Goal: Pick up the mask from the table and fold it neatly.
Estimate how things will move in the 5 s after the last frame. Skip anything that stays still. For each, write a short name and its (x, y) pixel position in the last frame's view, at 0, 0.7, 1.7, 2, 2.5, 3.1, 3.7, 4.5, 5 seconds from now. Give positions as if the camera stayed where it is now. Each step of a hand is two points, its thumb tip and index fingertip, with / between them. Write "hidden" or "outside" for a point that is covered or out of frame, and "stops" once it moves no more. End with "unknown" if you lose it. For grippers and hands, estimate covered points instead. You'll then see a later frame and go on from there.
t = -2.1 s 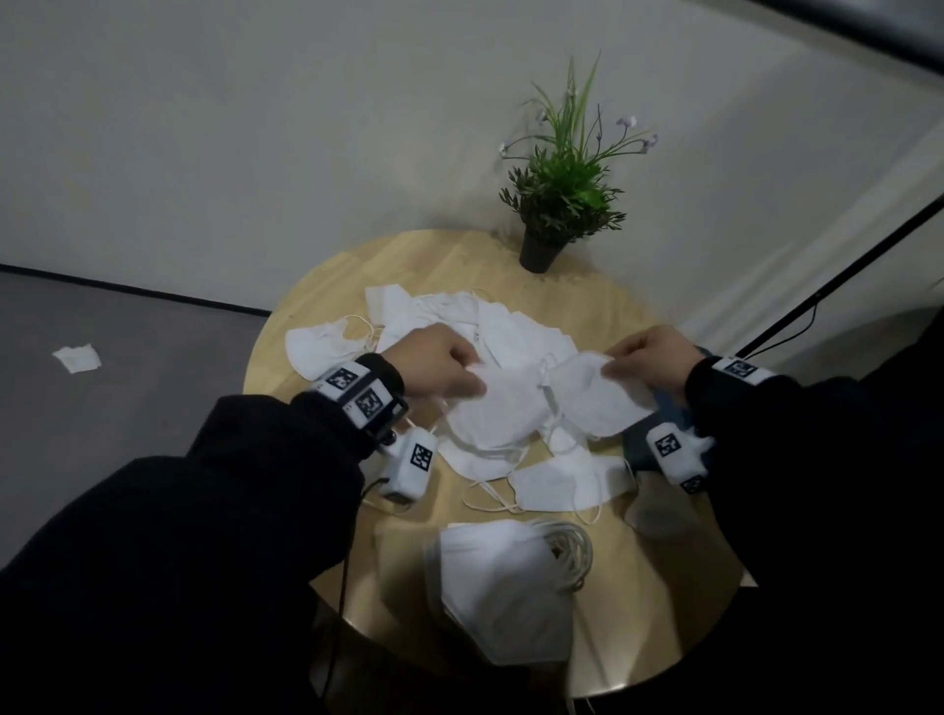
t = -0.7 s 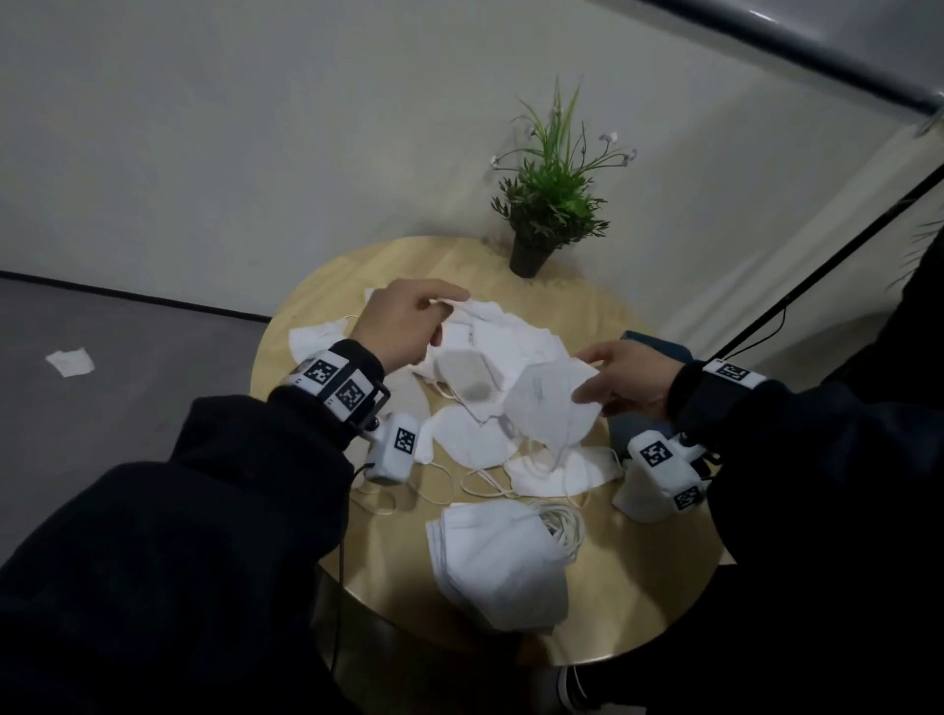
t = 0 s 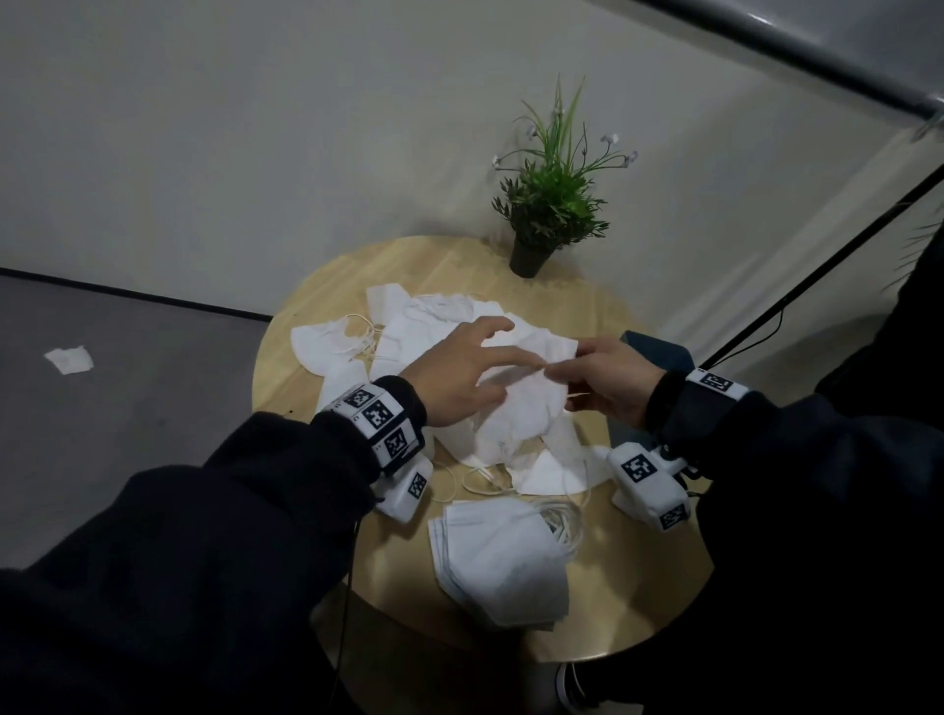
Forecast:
stack of folded white masks: (500, 560) (500, 560) (500, 572) (494, 562) (509, 484) (512, 484) (519, 485) (528, 471) (519, 479)
white folded mask: (528, 395) (499, 378) (505, 535) (504, 539) hidden hidden hidden hidden hidden
left hand: (502, 390)/(534, 357) (466, 366)/(455, 364) (496, 537)/(488, 459) (477, 591)/(468, 540) (494, 551)/(482, 432) (514, 573)/(473, 427) (513, 571)/(480, 428) (485, 529)/(490, 443) (510, 556)/(487, 433)
right hand: (545, 374)/(537, 370) (594, 385)/(596, 396) (548, 572)/(564, 586) (501, 605)/(507, 542) (515, 540)/(550, 437) (487, 519)/(519, 460) (498, 522)/(512, 482) (526, 517)/(531, 479) (515, 548)/(515, 501)

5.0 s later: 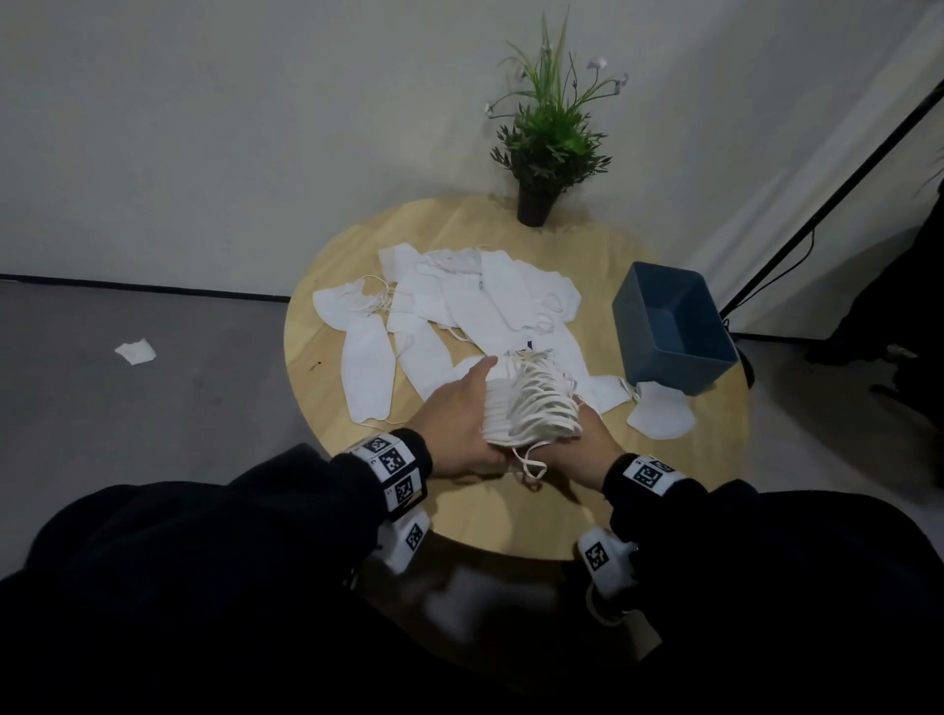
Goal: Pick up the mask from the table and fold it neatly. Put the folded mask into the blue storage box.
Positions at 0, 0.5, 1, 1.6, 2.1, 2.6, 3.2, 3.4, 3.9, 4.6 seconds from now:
stack of folded white masks: (528, 401) (526, 400) (531, 400) (528, 403) (479, 326) (452, 287) (483, 307) (541, 336) (607, 404) (594, 398)
blue storage box: (673, 327) (673, 327) (673, 327) (673, 327) (673, 327) (673, 327) (612, 403) (597, 435) (597, 451) (586, 448)
small white mask: (661, 411) (661, 411) (661, 411) (661, 411) (617, 396) (574, 368) hidden hidden hidden hidden
long white mask: (605, 392) (605, 392) (605, 392) (605, 392) (534, 411) (510, 372) hidden hidden hidden hidden
left hand: (523, 466)/(495, 362) (530, 470)/(485, 351) (510, 455)/(496, 363) (516, 435)/(497, 391) (479, 333)/(483, 346) (448, 290)/(463, 307) (486, 319)/(487, 322) (532, 372)/(509, 323) (582, 433)/(591, 327) (586, 431)/(548, 337)
right hand: (527, 459)/(524, 419) (510, 440)/(521, 402) (528, 455)/(530, 411) (522, 429)/(524, 391) (540, 413)/(572, 384) (567, 323)/(581, 295) (560, 387)/(554, 377) (630, 370)/(615, 367) (665, 376)/(632, 412) (640, 359)/(599, 383)

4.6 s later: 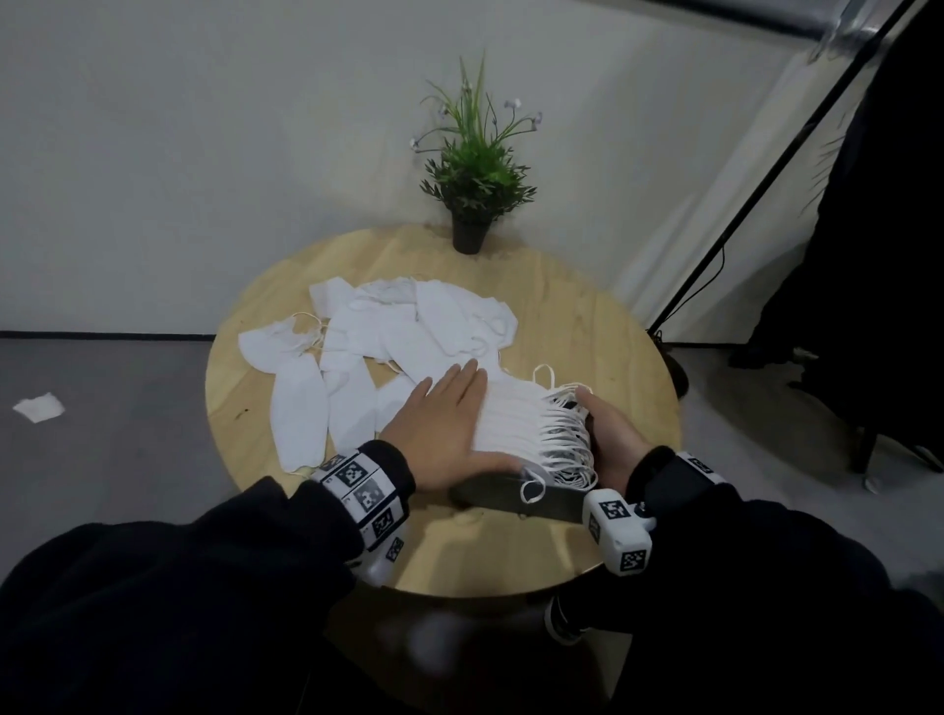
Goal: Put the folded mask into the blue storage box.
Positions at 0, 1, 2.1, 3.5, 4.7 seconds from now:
stack of folded white masks: (528, 427) (520, 432) (499, 436) (497, 444) (621, 379)
blue storage box: (528, 475) (517, 476) (504, 477) (506, 490) (611, 414)
left hand: (521, 462)/(481, 368) (493, 475)/(495, 379) (471, 391)/(442, 364) (445, 415)/(462, 414) (553, 327)/(555, 327)
right hand: (570, 384)/(536, 409) (569, 386)/(524, 420) (548, 385)/(504, 411) (521, 391)/(488, 409) (676, 321)/(649, 348)

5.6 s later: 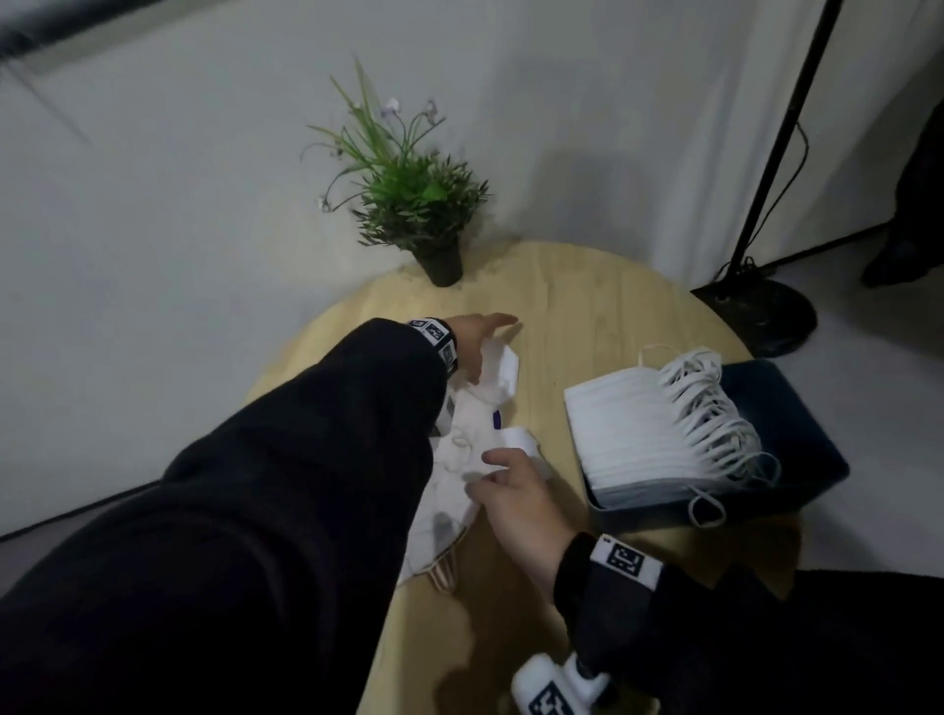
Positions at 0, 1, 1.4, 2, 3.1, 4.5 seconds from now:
white folded mask: (497, 372) (366, 436) (320, 445) (334, 452) (367, 464) (380, 502)
white folded mask: (509, 450) (402, 510) (425, 558) (449, 472) (444, 487) hidden
left hand: (470, 381)/(511, 322) (336, 438)/(331, 438) (277, 448)/(276, 430) (318, 451)/(256, 482) (336, 462)/(322, 434) (346, 492)/(360, 483)
right hand: (473, 484)/(478, 455) (459, 509)/(437, 490) (438, 538)/(487, 553) (480, 455)/(479, 457) (462, 458)/(456, 463) (417, 514)/(441, 501)

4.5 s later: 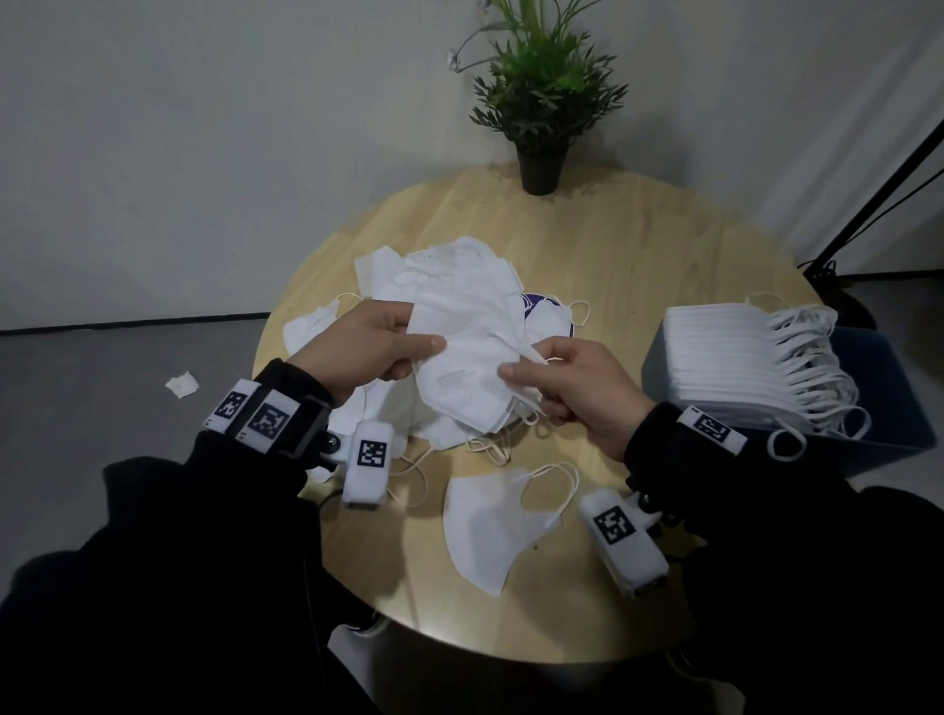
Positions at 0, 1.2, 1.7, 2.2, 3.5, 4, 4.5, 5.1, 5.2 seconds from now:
blue storage box: (789, 402) (789, 402) (789, 402) (789, 402) (789, 402) (733, 442) (723, 445) (730, 439) (732, 436)
white folded mask: (469, 358) (468, 379) (449, 385) (481, 390) (580, 322) (721, 398) (716, 411) (728, 428) (724, 427)
left hand: (438, 341)/(451, 337) (440, 357)/(459, 342) (418, 368)/(438, 354) (439, 392)/(454, 335) (546, 372)/(544, 360) (648, 398)/(658, 392) (629, 392)/(659, 387) (660, 398)/(688, 393) (652, 401)/(684, 394)
right hand: (504, 377)/(528, 372) (500, 397)/(554, 397) (543, 369)/(539, 381) (516, 388)/(537, 398) (788, 418)/(763, 413) (713, 441)/(720, 402) (762, 437)/(762, 405) (839, 475)/(839, 442) (839, 432)/(853, 392)

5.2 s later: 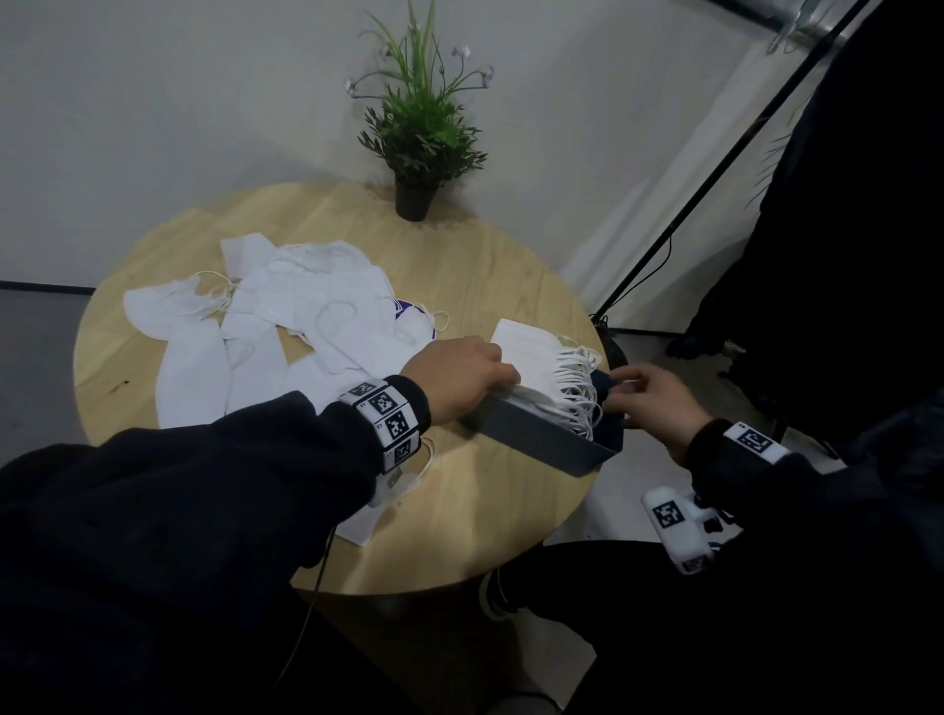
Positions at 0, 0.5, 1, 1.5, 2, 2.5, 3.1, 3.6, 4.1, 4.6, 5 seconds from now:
blue storage box: (543, 417) (537, 422) (527, 424) (522, 427) (524, 433) (558, 411) stops
bunch of loose white masks: (322, 292) (322, 292) (322, 292) (322, 292) (322, 292) (322, 292) (333, 285) (318, 234) (339, 301) (360, 295) (326, 240)
left hand: (496, 382)/(516, 379) (498, 387)/(512, 391) (496, 343)/(485, 354) (490, 366)/(478, 343) (501, 415)/(493, 340) (257, 315)/(259, 306) (320, 314)/(270, 266) (293, 230)/(291, 203) (314, 322)/(314, 324) (343, 299)/(312, 270) (286, 209)/(289, 204)
right hand: (601, 406)/(609, 383) (564, 366)/(544, 388) (560, 351)/(528, 380) (570, 345)/(526, 371) (566, 345)/(524, 365) (473, 344)/(457, 348) (418, 333)/(421, 333) (397, 349)/(415, 327) (398, 369)/(406, 343) (395, 361)/(404, 343) (393, 361)/(396, 340)

